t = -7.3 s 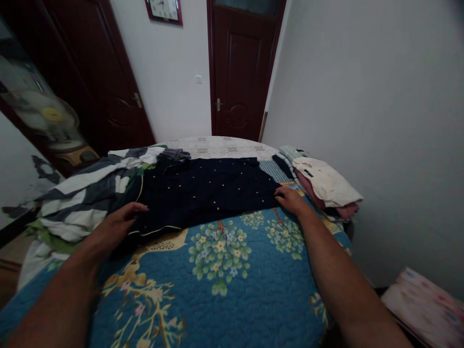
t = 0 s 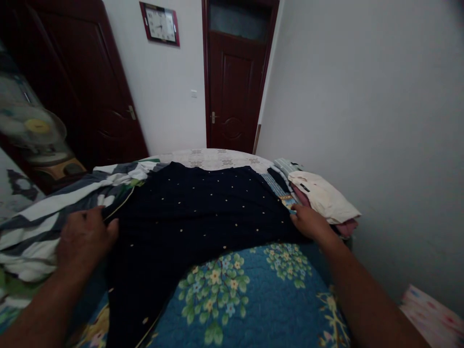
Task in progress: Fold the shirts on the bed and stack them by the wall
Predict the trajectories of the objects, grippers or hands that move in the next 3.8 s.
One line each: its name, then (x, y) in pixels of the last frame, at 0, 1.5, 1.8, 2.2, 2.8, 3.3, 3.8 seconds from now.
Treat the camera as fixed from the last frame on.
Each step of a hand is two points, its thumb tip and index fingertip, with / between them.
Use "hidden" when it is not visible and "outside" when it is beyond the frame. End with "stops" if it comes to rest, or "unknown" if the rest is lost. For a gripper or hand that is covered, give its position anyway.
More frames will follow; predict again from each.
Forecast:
navy shirt with small dots: (205, 211) (201, 212) (202, 216) (211, 217) (212, 218) (205, 220) (204, 223)
right hand: (292, 214)/(291, 210) (275, 187)/(276, 187) (272, 190)/(270, 188) (256, 189)/(254, 186) (150, 339)/(128, 331) (120, 345)/outside (141, 329)/(128, 323)

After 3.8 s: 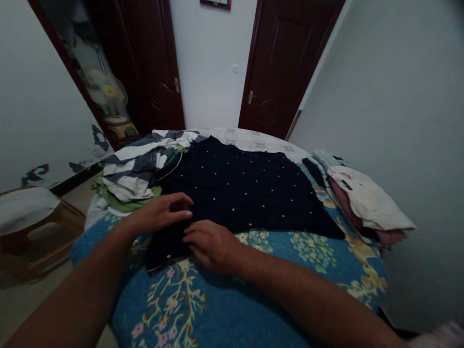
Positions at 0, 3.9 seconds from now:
left hand: (191, 215)/(193, 209) (171, 169)/(165, 163)
right hand: (189, 251)/(180, 245) (283, 176)/(286, 172)

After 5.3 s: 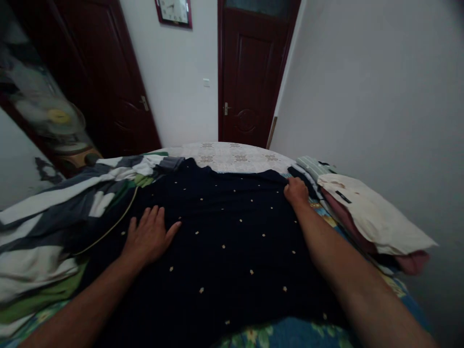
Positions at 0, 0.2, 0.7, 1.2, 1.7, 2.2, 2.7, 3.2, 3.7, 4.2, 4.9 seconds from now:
left hand: (176, 223)/(163, 211) (178, 224)/(165, 211) (191, 235)/(192, 217) (190, 229)/(178, 209) (177, 220)/(164, 207) stops
right hand: (288, 185)/(285, 181) (253, 195)/(249, 190) (226, 192)/(228, 185) (228, 179)/(231, 172) (182, 217)/(177, 208) (169, 193)/(172, 184) (194, 199)/(201, 189) (258, 181)/(262, 177) (262, 188)/(266, 182) (284, 214)/(288, 204) (287, 214)/(290, 205)

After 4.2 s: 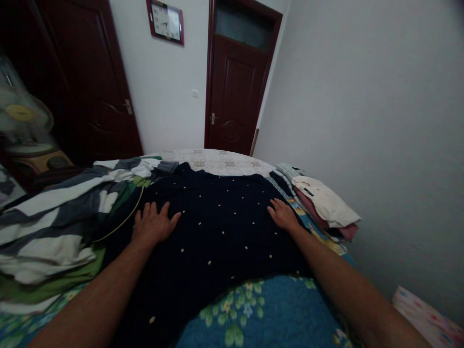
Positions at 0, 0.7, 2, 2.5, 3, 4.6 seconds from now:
navy shirt with small dots: (212, 222) (212, 222) (212, 222) (212, 222) (213, 225) (219, 204)
left hand: (179, 213)/(165, 204) (180, 213)/(167, 203) (153, 297)/(159, 263) unknown
right hand: (268, 207)/(270, 201) (271, 208)/(273, 202) (278, 227)/(275, 218) (306, 276)/(298, 262) (306, 242)/(299, 241) (287, 204)/(286, 202)

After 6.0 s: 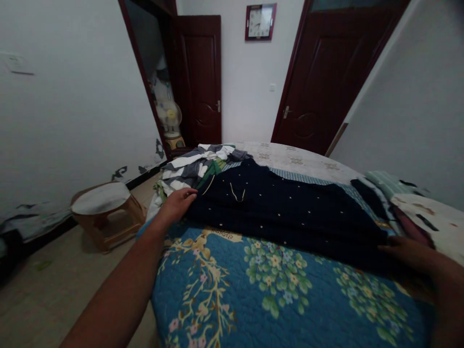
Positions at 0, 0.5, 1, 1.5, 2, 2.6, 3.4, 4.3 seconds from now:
navy shirt with small dots: (279, 210) (274, 210) (275, 208) (274, 206) (274, 205) (272, 203) (276, 209) (277, 213)
left hand: (194, 195)/(196, 193) (214, 190)/(219, 178) (233, 189)/(235, 191) (232, 184)/(226, 179) (227, 180)/(224, 175) (221, 184)/(222, 176) (204, 202)/(202, 193) (203, 205)/(201, 197)

